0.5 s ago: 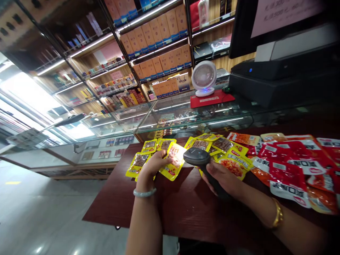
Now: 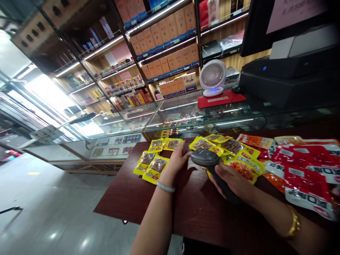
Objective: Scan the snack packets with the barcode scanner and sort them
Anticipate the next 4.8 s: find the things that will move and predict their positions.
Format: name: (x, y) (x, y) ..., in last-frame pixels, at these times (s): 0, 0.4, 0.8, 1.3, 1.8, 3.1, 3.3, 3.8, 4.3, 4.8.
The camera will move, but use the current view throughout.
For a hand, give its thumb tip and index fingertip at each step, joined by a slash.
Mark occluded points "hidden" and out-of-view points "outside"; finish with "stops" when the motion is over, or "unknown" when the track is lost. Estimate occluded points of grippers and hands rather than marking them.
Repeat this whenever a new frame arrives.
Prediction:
dark gray barcode scanner: (209, 161) (208, 162) (208, 163) (208, 162) (209, 160) (190, 177) (193, 168) (181, 175) (183, 173) (189, 171)
small yellow snack packet: (157, 167) (157, 167) (157, 167) (157, 167) (157, 167) (164, 164) (173, 162) hidden hidden hidden
small yellow snack packet: (173, 144) (173, 144) (177, 151) (175, 146) hidden hidden hidden hidden hidden hidden
small yellow snack packet: (145, 162) (145, 162) (145, 162) (145, 162) (145, 162) (145, 162) (145, 162) (144, 165) (154, 173) (178, 180)
left hand: (191, 151)/(187, 142) (187, 154)/(178, 145) (172, 151)/(162, 144) (170, 145)/(167, 148) unknown
right hand: (213, 166)/(210, 173) (212, 166)/(207, 172) (212, 167)/(208, 173) (212, 166)/(208, 172) (214, 165)/(209, 172) (195, 185)/(200, 195) (196, 179)/(200, 188) (184, 181)/(191, 190) (186, 178)/(191, 188) (192, 177)/(196, 187)

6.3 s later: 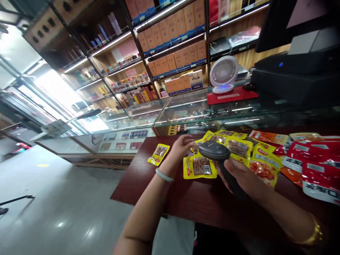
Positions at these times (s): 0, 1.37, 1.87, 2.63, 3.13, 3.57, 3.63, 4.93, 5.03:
dark gray barcode scanner: (217, 154) (235, 157) (225, 157) (217, 158) (221, 174) (219, 178) (221, 178) (236, 173) (239, 173)
small yellow snack packet: (200, 167) (200, 167) (200, 167) (200, 167) (188, 166) (181, 165) (177, 161) (162, 165) (162, 165)
small yellow snack packet: (159, 154) (202, 141) (186, 149) (169, 153) (173, 149) stops
small yellow snack packet: hidden hidden hidden hidden (218, 153) (218, 153) (218, 153) (184, 156) (180, 157)
left hand: (194, 142)/(191, 137) (198, 147)/(188, 146) (184, 154)/(176, 153) (176, 162)/(171, 149) (187, 168)/(178, 162) (176, 164)/(167, 161) (172, 162)/(163, 159) unknown
right hand: (222, 160)/(222, 172) (242, 165)/(238, 176) (232, 164)/(230, 176) (223, 163)/(222, 174) (228, 182)/(229, 194) (227, 188)/(226, 197) (229, 188)/(227, 197) (245, 183)/(241, 194) (247, 183)/(244, 195)

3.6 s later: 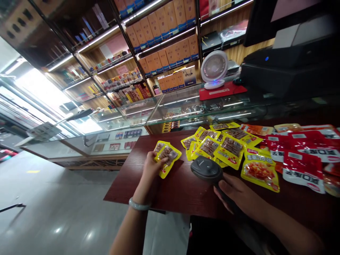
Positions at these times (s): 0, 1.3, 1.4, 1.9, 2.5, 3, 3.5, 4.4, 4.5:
dark gray barcode scanner: (209, 171) (223, 165) (226, 165) (228, 167) (232, 166) (228, 166) (228, 166) (221, 160) (223, 160)
small yellow snack packet: (167, 158) (152, 162) (152, 162) (152, 162) (152, 162) (152, 162) hidden hidden hidden
small yellow snack packet: (207, 147) (168, 153) (165, 154) (164, 158) stops
small yellow snack packet: hidden (204, 151) (204, 151) (204, 151) (205, 154) (196, 156) (167, 144) (164, 134) (164, 134)
small yellow snack packet: (189, 142) (189, 142) (189, 142) (189, 142) (189, 142) (189, 142) (189, 142) (195, 155) (191, 152)
right hand: (216, 180)/(215, 188) (230, 175)/(228, 184) (232, 174)/(231, 185) (234, 176)/(235, 189) (239, 175)/(238, 186) (236, 174)/(235, 187) (234, 173)/(232, 183) (229, 167)/(226, 176) (230, 168)/(227, 177)

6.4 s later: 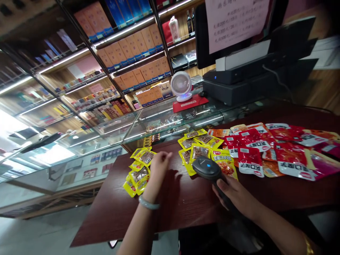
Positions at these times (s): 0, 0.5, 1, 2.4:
dark gray barcode scanner: (210, 171) (225, 165) (220, 169) (216, 169)
small yellow snack packet: (200, 153) (195, 159) (158, 164) (155, 168)
small yellow snack packet: (188, 159) (188, 159) (188, 159) (189, 171)
left hand: (169, 154)/(168, 157) (190, 160)/(187, 158) (157, 162)/(151, 162) (187, 176)/(184, 174)
right hand: (215, 179)/(215, 188) (231, 171)/(229, 183) (226, 176)/(226, 188) (223, 175)/(223, 187)

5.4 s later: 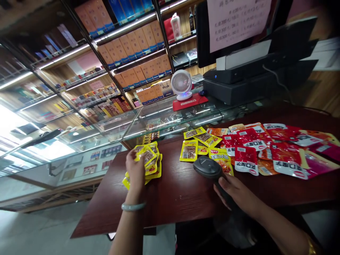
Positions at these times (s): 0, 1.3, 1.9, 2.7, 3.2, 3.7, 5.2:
dark gray barcode scanner: (210, 171) (207, 171) (215, 167) (218, 171) (206, 175) (223, 173) (216, 175)
small yellow snack packet: (189, 150) hidden (151, 156) stops
small yellow snack packet: (194, 132) (194, 132) (198, 130) (193, 151) (186, 151) (170, 146) (164, 152)
small yellow snack packet: (208, 139) (208, 139) (208, 139) (208, 139) (208, 139) (208, 139) (190, 150)
right hand: (216, 176)/(217, 187) (213, 176)/(214, 186) (223, 172)/(219, 182) (226, 176)/(225, 187) (212, 179)/(214, 190) (231, 179)/(229, 189) (225, 182)/(226, 189)

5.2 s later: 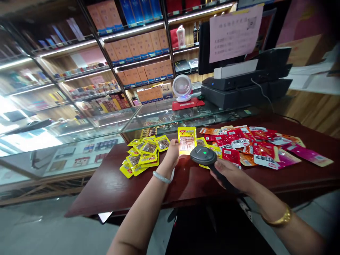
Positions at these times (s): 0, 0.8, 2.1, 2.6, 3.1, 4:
dark gray barcode scanner: (206, 159) (234, 160) (246, 163) (235, 164) (214, 156) (259, 162)
small yellow snack packet: (186, 140) (177, 140) (177, 140) (177, 140) (177, 140) hidden
small yellow snack packet: (201, 142) (204, 143) (174, 152) stops
yellow snack packet with orange food picture: (215, 151) (215, 151) (213, 155) (195, 144) (195, 148) (167, 149)
left hand: (182, 141)/(182, 141) (200, 147)/(194, 147) (212, 158)/(203, 155) (196, 152)/(193, 156) (196, 156)/(194, 162) (234, 162)/(223, 157)
right hand: (213, 162)/(213, 171) (241, 166)/(238, 175) (254, 167)/(249, 180) (244, 170)/(239, 182) (225, 160)/(221, 173) (268, 167)/(263, 181)

